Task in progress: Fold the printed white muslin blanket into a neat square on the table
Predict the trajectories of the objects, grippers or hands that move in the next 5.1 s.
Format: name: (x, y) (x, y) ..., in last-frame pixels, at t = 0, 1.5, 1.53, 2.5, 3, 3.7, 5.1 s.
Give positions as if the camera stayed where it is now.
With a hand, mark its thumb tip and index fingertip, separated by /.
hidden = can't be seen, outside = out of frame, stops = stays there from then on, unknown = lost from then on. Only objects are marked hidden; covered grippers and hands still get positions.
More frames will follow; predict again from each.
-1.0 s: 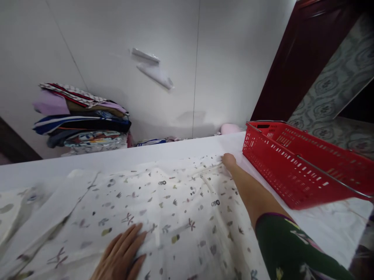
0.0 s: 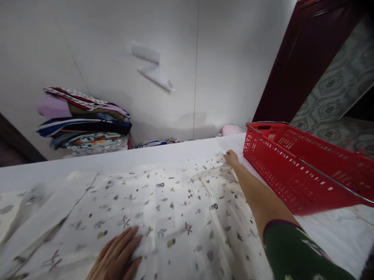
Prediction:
printed white muslin blanket: (149, 224) outside outside outside outside outside hidden
left hand: (132, 263)/(143, 237) outside outside outside outside/(194, 275) (166, 220)/(170, 214) outside
right hand: (225, 156)/(225, 155) outside outside outside outside (324, 279)/(297, 264) (342, 198)/(325, 202)

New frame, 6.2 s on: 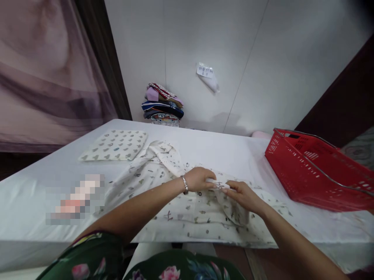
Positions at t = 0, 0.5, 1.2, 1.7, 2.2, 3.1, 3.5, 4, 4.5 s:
printed white muslin blanket: (193, 201) (197, 203) (194, 203) (193, 204) (189, 202) (188, 204) (188, 205) (185, 203) (186, 202)
left hand: (216, 187)/(215, 183) (189, 184)/(186, 181) (156, 172)/(162, 172) (145, 170)/(148, 168) (189, 175)/(189, 171) (177, 191)/(176, 193) (183, 189)/(182, 190) (182, 181)/(181, 181) (190, 183)/(190, 184)
right hand: (225, 190)/(227, 195) (270, 189)/(269, 187) (268, 196)/(269, 195) (265, 190)/(267, 192) (212, 187)/(210, 172) (197, 197)/(201, 202) (197, 201)/(201, 206) (205, 190)/(203, 180) (196, 188)/(195, 192)

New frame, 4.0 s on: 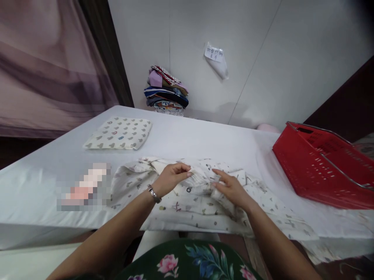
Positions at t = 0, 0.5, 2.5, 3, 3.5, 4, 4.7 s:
printed white muslin blanket: (196, 196) (197, 195) (189, 180) (188, 172) (195, 174) (200, 185) (197, 185)
left hand: (193, 174)/(191, 174) (202, 177)/(201, 177) unknown
right hand: (215, 183)/(212, 173) (207, 181)/(205, 185) (294, 127)/(289, 129) (275, 123)/(273, 126) (249, 132)/(246, 135) (220, 172)/(218, 168) (215, 182)/(216, 170)

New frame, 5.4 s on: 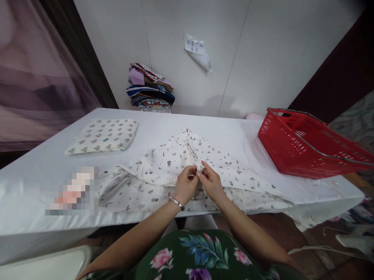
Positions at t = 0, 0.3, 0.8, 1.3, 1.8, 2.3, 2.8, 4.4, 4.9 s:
printed white muslin blanket: (187, 173) (188, 175) (193, 177) (193, 170) (193, 168) (194, 167) (194, 164) (188, 84) (192, 123)
left hand: (198, 175)/(197, 170) (197, 175)/(201, 168) (187, 141)/(189, 141) (187, 133)/(185, 133) (185, 131)/(183, 130) (185, 131)/(184, 131) (185, 122)/(184, 122) unknown
right hand: (199, 174)/(201, 162) (203, 170)/(205, 160) (201, 174)/(200, 163) (193, 184)/(191, 173) (192, 187)/(192, 174) (197, 195)/(193, 173) (195, 184)/(194, 169) outside (241, 50)/(242, 43)

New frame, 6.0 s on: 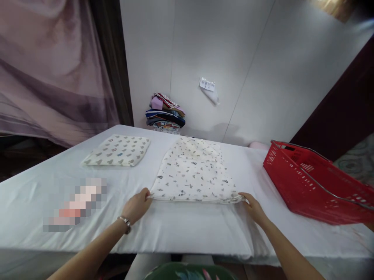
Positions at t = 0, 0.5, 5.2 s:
left hand: (148, 197)/(147, 198) (143, 205)/(143, 206) (158, 200)/(166, 185)
right hand: (244, 201)/(239, 195) (246, 213)/(238, 207) (218, 167)/(217, 165)

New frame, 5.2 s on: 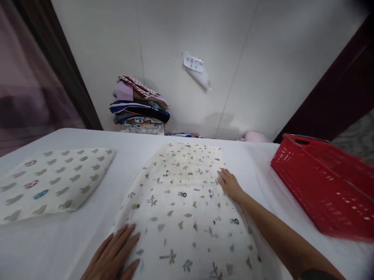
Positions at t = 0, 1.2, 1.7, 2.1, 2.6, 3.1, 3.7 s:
printed white muslin blanket: (187, 206) (180, 216) (183, 227) (232, 217) (227, 213) (224, 211) (225, 209)
right hand: (219, 180)/(218, 174) (251, 265)/(254, 262) (266, 264)/(260, 245) (312, 217)/(316, 211) (227, 249)/(219, 230) (227, 246)/(220, 228) (175, 218)/(180, 199)

